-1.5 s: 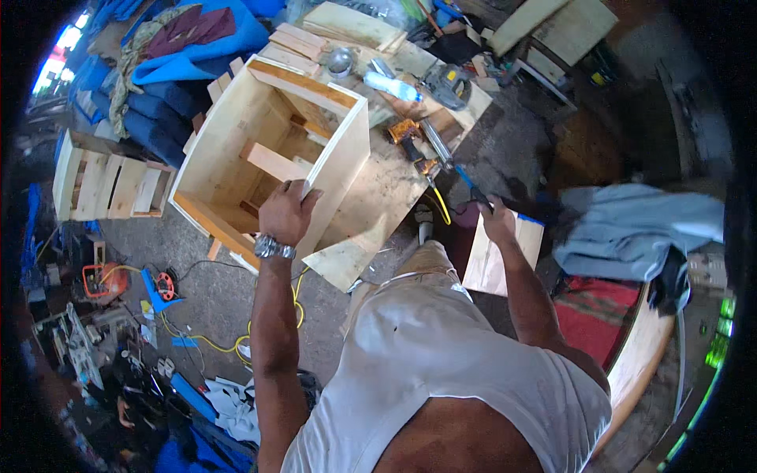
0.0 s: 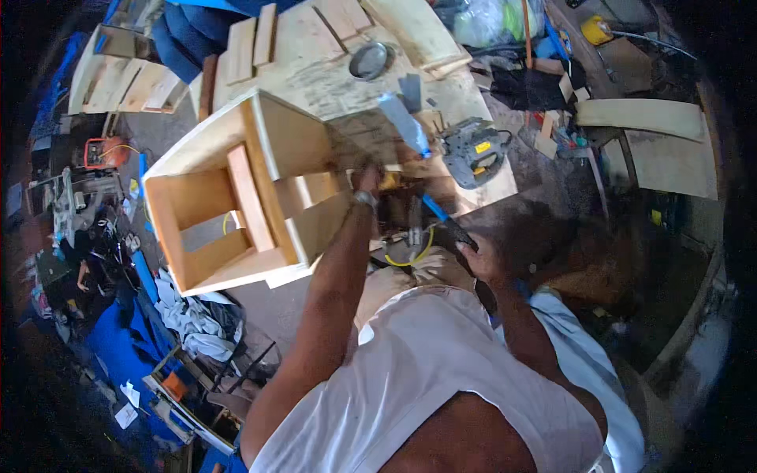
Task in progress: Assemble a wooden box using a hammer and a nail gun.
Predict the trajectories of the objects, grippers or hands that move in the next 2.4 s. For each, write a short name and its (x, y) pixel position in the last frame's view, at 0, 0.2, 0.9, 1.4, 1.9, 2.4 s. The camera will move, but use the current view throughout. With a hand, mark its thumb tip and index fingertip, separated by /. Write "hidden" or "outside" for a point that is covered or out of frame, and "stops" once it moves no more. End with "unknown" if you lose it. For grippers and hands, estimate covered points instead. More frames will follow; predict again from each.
hammer with blue and black handle: (441, 215) (474, 230) (377, 122) (385, 127) stops
orange nail gun with yellow hose: (399, 203) (410, 198) (376, 210) (380, 208) (374, 214) (375, 215)
left hand: (389, 175)/(387, 170) (388, 170)/(375, 167) (382, 232)/(362, 225) (425, 214)/(411, 205) (422, 224)/(411, 217) (409, 232)/(409, 225)
right hand: (462, 247)/(466, 239) (492, 267)/(497, 258) (403, 158)/(408, 145) (432, 192)/(430, 199) (456, 212)/(462, 213) (455, 201)/(457, 202)

